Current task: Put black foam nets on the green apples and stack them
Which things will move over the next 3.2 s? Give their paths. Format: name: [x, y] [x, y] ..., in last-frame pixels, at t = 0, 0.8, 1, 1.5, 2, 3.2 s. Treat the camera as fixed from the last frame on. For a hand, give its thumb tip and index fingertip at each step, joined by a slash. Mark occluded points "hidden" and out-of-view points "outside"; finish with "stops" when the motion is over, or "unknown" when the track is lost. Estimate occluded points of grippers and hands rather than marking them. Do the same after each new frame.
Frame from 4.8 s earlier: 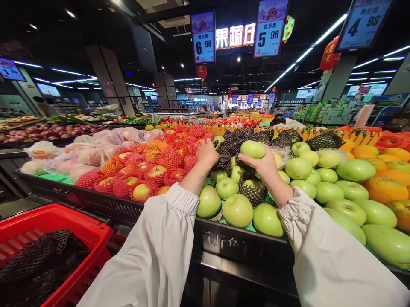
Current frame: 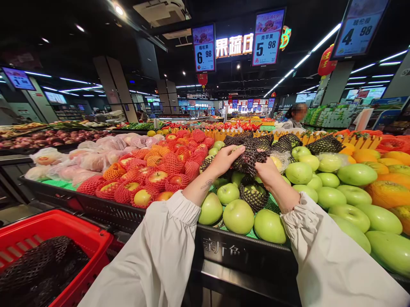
green apple: [249, 159] [249, 154] [248, 157] [240, 160] [241, 155] [243, 152]
black foam net: [249, 157] [249, 151] [249, 155] [241, 157] [244, 149] [244, 152]
left hand: [244, 147]/[244, 152] [234, 137]/[230, 144] [243, 143]/[235, 148] [237, 141]/[228, 144] [237, 147]/[233, 152] [249, 169]/[245, 137]
right hand: [245, 161]/[247, 151] [252, 159]/[259, 150] [250, 159]/[256, 148] [236, 169]/[240, 155] [237, 164]/[250, 134] [258, 143]/[248, 152]

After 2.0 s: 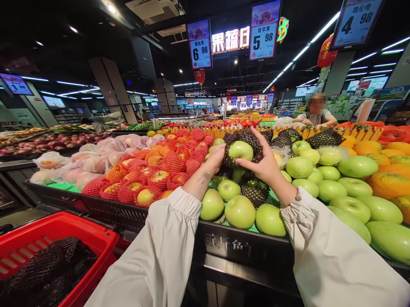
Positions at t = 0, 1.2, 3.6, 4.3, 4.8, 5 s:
green apple: [241, 152] [242, 149] [269, 143] [232, 181] [232, 180] [234, 183]
black foam net: [243, 145] [243, 148] [269, 142] [230, 182] [231, 180] [233, 183]
green apple: [239, 175] [239, 175] [231, 186] [210, 137] [206, 134] [207, 135]
left hand: [237, 144]/[232, 149] [248, 165]/[244, 133] [229, 197]/[232, 181] [216, 135]/[207, 140] [213, 131]/[204, 138] [213, 131]/[204, 138]
right hand: [236, 160]/[248, 130] [257, 139]/[247, 149] [272, 133]/[278, 135] [232, 196]/[225, 173] [227, 181]/[222, 178] [230, 194]/[227, 172]

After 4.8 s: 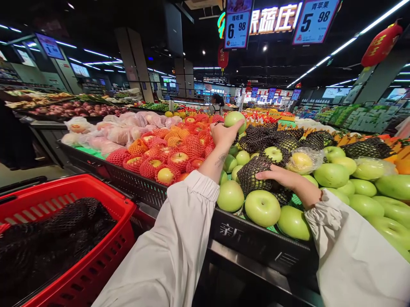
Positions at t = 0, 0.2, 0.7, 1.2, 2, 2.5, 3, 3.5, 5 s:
black foam net: [254, 176] [253, 179] [249, 179] [247, 180] [248, 182] [250, 181] stops
green apple: [234, 123] [235, 123] [236, 123] [236, 124] [236, 122] [247, 128] [263, 153] [264, 160] [267, 166]
left hand: [242, 120]/[230, 127] [243, 120]/[230, 127] [244, 121]/[230, 126] [245, 122]/[230, 126] [245, 122]/[230, 125] [253, 131]/[239, 129] [262, 165]/[262, 148] [248, 139]/[248, 123] [244, 134]/[243, 134]
right hand: [253, 176]/[244, 171] [251, 189]/[248, 166] [242, 192]/[239, 170] [243, 187]/[238, 162] [246, 184]/[242, 172] [244, 184]/[243, 171] [260, 168]/[260, 142] [257, 170]/[263, 149] [278, 180]/[253, 161]

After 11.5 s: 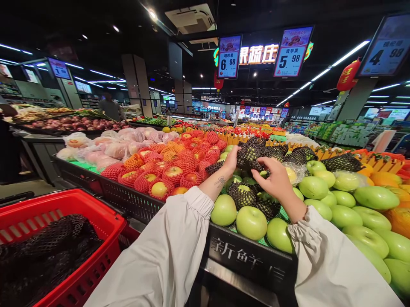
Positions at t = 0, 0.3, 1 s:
green apple: [250, 159] [251, 161] [254, 170]
black foam net: [251, 156] [251, 159] [254, 168]
right hand: [254, 169]/[254, 164] [257, 170]/[251, 174] [253, 176]/[262, 164]

